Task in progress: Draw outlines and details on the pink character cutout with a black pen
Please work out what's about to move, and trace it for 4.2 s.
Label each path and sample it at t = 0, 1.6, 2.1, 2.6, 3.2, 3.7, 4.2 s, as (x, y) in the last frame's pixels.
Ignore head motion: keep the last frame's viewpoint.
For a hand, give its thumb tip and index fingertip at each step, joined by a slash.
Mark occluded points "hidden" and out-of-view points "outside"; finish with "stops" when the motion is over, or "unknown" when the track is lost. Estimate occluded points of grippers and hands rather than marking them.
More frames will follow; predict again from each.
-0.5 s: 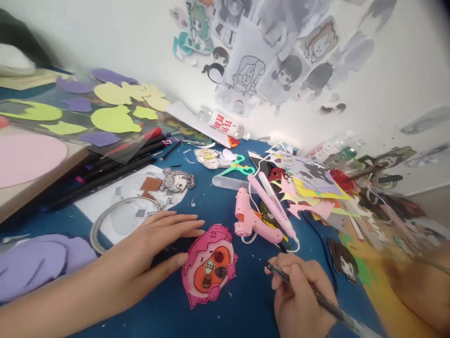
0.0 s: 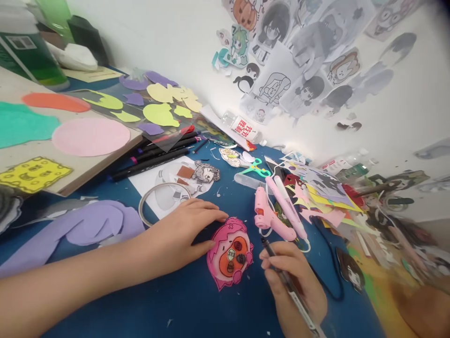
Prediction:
black pen: (290, 288) (260, 328) hidden hidden (308, 292) (307, 295) (269, 303)
left hand: (210, 236)/(228, 220) (219, 238)/(230, 224) (218, 238)/(227, 228) (212, 226)/(229, 225) (221, 242)/(236, 227) (214, 248)/(230, 234) (210, 262)/(230, 248)
right hand: (268, 265)/(266, 265) (230, 280)/(226, 299) unknown

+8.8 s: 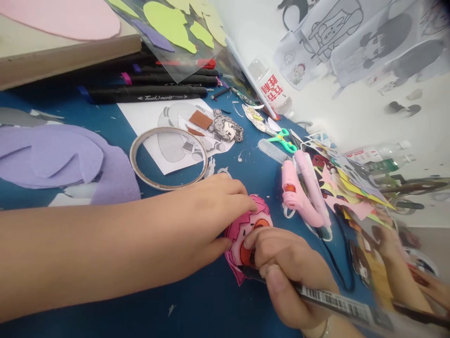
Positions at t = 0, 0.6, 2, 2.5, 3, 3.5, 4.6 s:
pink character cutout: (247, 238) (259, 246) (270, 255) (270, 255) (265, 259) (262, 290) (240, 264)
black pen: (323, 300) (440, 298) (375, 304) (373, 314) (314, 294) (289, 282) (294, 285)
left hand: (227, 228)/(251, 225) (224, 240)/(272, 229) (238, 186)/(230, 181) (226, 189)/(222, 178) (234, 211)/(232, 196) (253, 230)/(246, 213) (207, 285)/(227, 223)
right hand: (266, 261)/(274, 291) (400, 245)/(379, 268) (375, 231)/(352, 229) (326, 242)/(320, 231) (301, 241)/(289, 229) (274, 233)/(276, 221) (270, 233)/(266, 230)

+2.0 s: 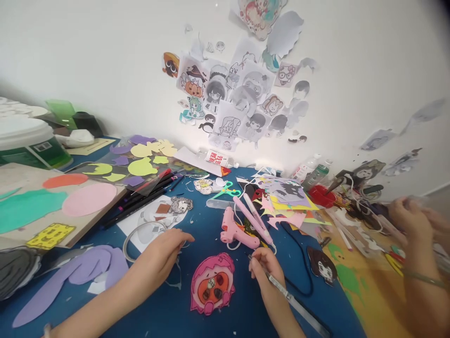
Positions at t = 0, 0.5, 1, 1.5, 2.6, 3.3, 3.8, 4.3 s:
pink character cutout: (212, 284) (212, 284) (210, 288) (212, 312) (212, 304) (213, 308) (223, 322) (213, 316)
black pen: (287, 295) (283, 302) (254, 305) (251, 305) (252, 306) (275, 295) (266, 292) hidden
left hand: (188, 244)/(189, 240) (188, 247)/(188, 239) (197, 261)/(198, 249) (204, 270)/(205, 259) (194, 337)/(201, 272) outside/(205, 279) unknown
right hand: (278, 240)/(272, 243) (251, 261)/(247, 254) (235, 266)/(233, 260) (228, 267)/(230, 257) (219, 268)/(224, 267) (250, 246)/(248, 249) (234, 275)/(234, 271) unknown

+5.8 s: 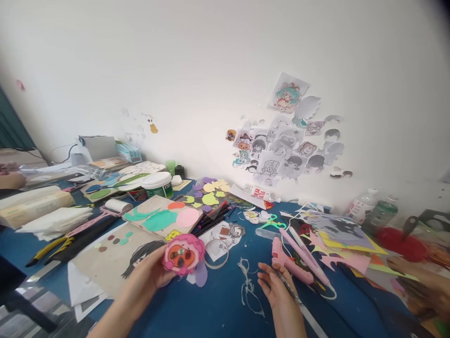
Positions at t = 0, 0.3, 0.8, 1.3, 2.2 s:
pink character cutout: (184, 255) (148, 249) (134, 258) (174, 246) (248, 224)
black pen: (298, 302) (300, 303) (302, 307) (277, 306) (285, 242)
left hand: (173, 243)/(177, 243) (138, 235)/(143, 236) (123, 241)/(127, 242) unknown
right hand: (266, 266)/(273, 268) (271, 269)/(275, 272) (269, 275)/(276, 274) (256, 278)/(257, 279) (262, 212)/(262, 214)

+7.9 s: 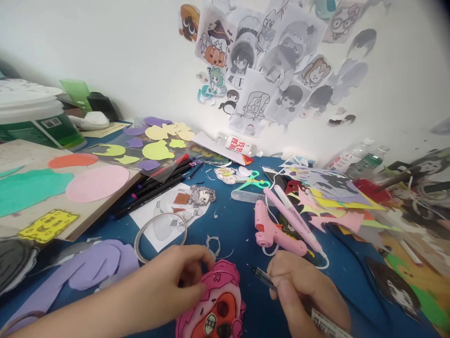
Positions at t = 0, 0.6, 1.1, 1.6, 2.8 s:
pink character cutout: (213, 306) (217, 296) stops
black pen: (308, 311) (292, 323) (261, 334) stops
left hand: (205, 294)/(210, 286) (206, 294)/(212, 265) stops
right hand: (279, 274)/(281, 301) (251, 294)/(262, 323) (228, 305)/(240, 329) (225, 302)/(238, 335) (193, 335)/(230, 335)

